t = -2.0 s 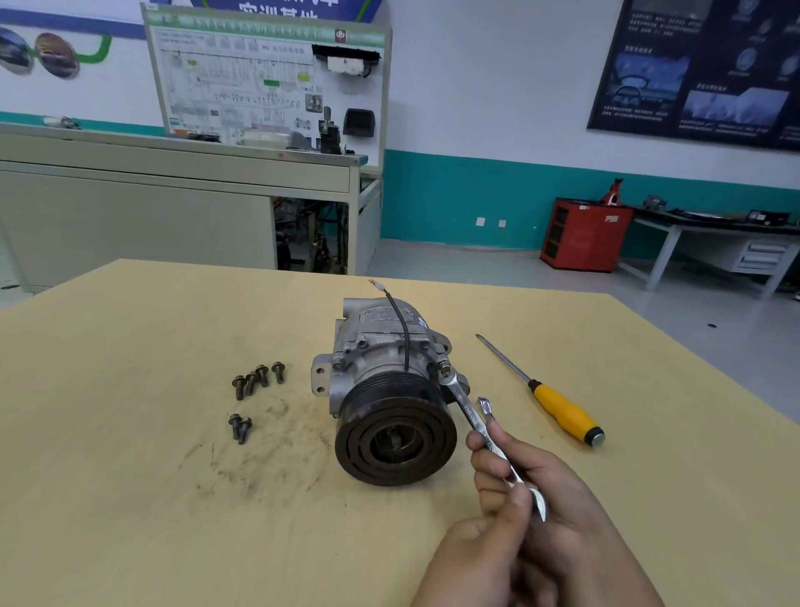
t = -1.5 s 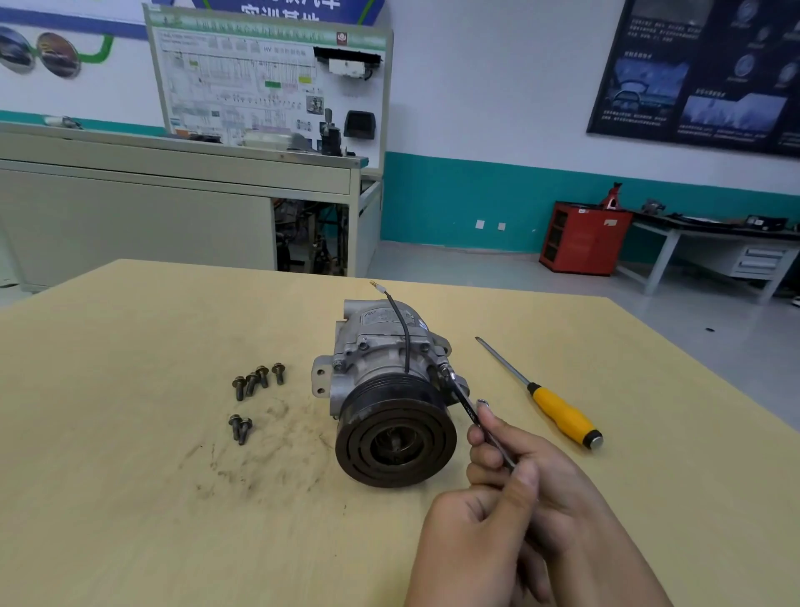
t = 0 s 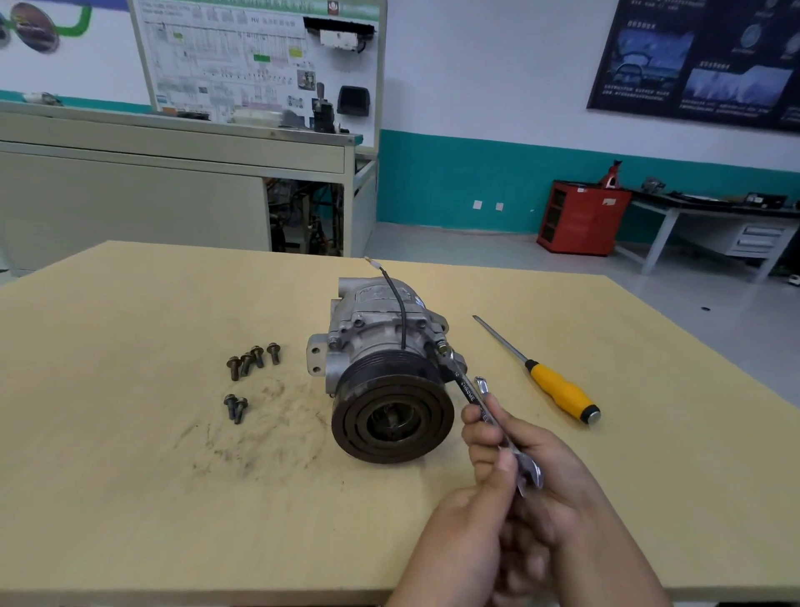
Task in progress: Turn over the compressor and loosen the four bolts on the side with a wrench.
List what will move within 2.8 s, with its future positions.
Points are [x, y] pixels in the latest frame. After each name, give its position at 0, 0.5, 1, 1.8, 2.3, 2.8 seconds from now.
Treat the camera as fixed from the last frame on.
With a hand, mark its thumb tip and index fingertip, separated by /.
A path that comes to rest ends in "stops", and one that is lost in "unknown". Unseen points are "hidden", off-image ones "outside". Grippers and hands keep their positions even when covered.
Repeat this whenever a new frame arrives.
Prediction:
silver open-end wrench: [490, 418] [468, 421] [464, 423] [486, 428] [490, 424] [473, 420]
left hand: [521, 454]/[559, 560] [498, 461]/[509, 478] [497, 468]/[526, 516] [512, 474]/[533, 525] [518, 452]/[544, 522] [487, 448]/[527, 547]
right hand: [488, 403]/[466, 415] [446, 401]/[426, 412] [450, 410]/[431, 421] [473, 412]/[449, 416] [471, 397]/[465, 417] [453, 402]/[441, 419]

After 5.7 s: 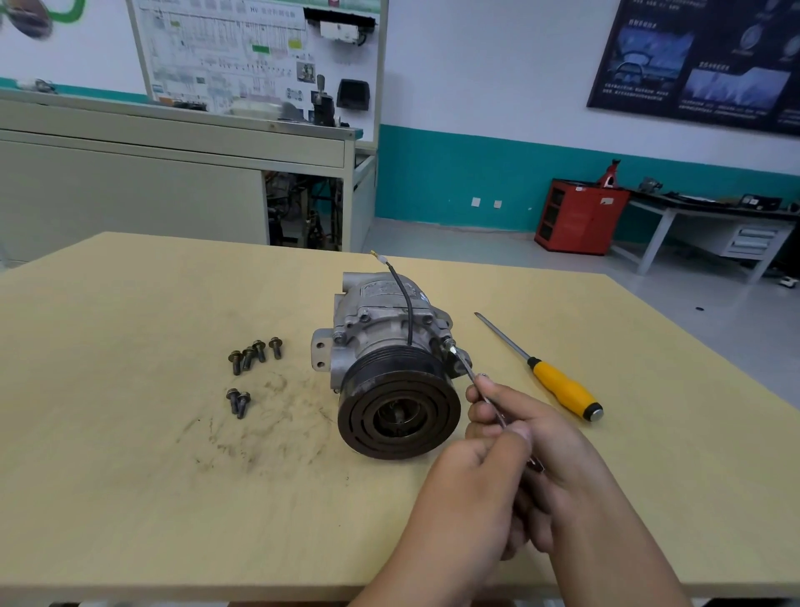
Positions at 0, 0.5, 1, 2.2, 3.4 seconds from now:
silver open-end wrench: [492, 407] [472, 407] [482, 422] [504, 413] [504, 425]
left hand: [518, 425]/[539, 507] [486, 437]/[527, 509] [539, 456]/[534, 542] [573, 466]/[576, 518] [540, 453]/[562, 529]

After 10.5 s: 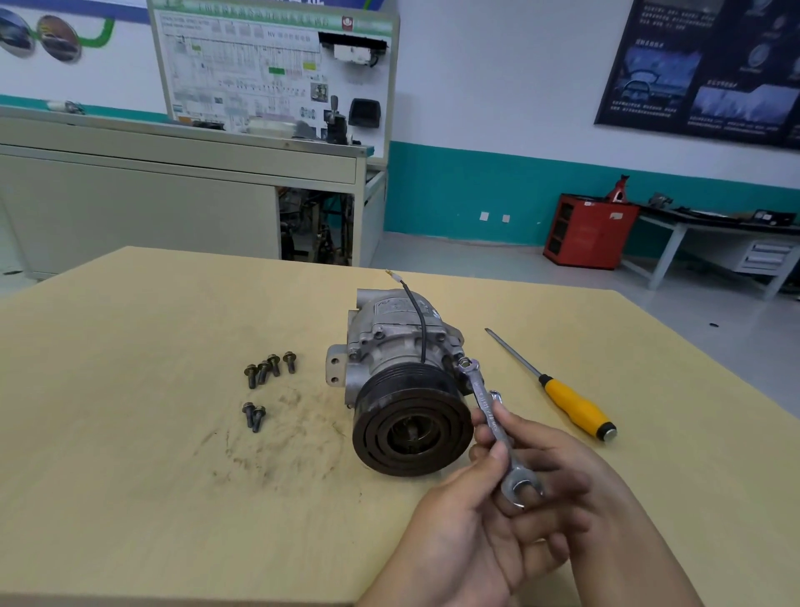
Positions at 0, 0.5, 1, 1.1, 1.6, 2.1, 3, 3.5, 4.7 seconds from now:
silver open-end wrench: [492, 426] [503, 433] [512, 440] [519, 432] [541, 448] [549, 448] [511, 446] [516, 450] [498, 426]
dark flange bolt: [461, 360] [461, 360] [461, 360] [461, 360] hidden hidden [266, 400] hidden hidden

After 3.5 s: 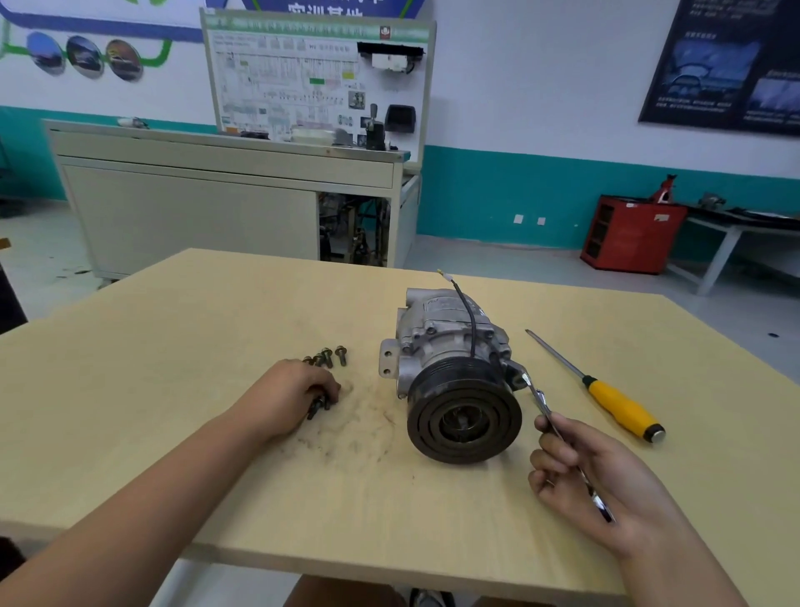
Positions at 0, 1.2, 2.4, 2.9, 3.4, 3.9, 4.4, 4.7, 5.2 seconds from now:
silver open-end wrench: [562, 442] [545, 418] [497, 387] [489, 398] [490, 400] [492, 402] [493, 400] stops
grey compressor with black pulley: [451, 365] [449, 364] [461, 335] stops
left hand: [308, 390]/[331, 401] [416, 385]/[392, 347] [474, 354]/[476, 383] [474, 354]/[471, 378] [475, 350]/[464, 377] [473, 351]/[465, 378] [472, 355]/[461, 380] [474, 351]/[465, 381] [475, 348]/[464, 384]
right hand: [545, 414]/[532, 421] [508, 395]/[520, 407] [488, 372]/[494, 406] [482, 377]/[475, 411] [486, 398]/[473, 419] [487, 393]/[471, 418] [486, 402]/[470, 429] [487, 399]/[472, 428] [484, 397]/[492, 436]

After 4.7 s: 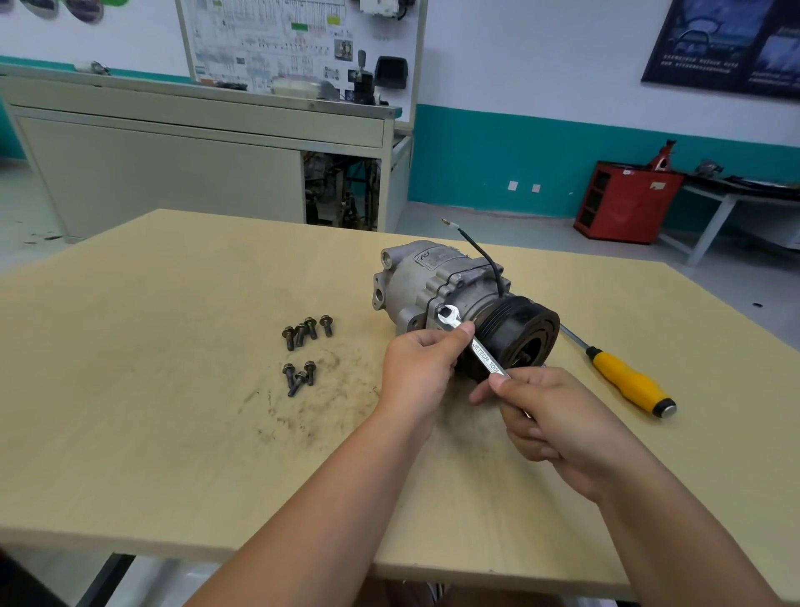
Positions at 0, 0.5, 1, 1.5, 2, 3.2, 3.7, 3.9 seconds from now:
left hand: [474, 321]/[465, 355] [476, 318]/[463, 358] [490, 344]/[491, 358] [483, 355]/[490, 357] [483, 356]/[492, 358] [478, 327]/[485, 342] stops
right hand: [488, 375]/[472, 406] [485, 372]/[493, 415] [482, 372]/[491, 413] [481, 370]/[490, 407] [485, 363]/[495, 397] [482, 366]/[492, 390] [488, 408]/[539, 455] [496, 413]/[540, 467]

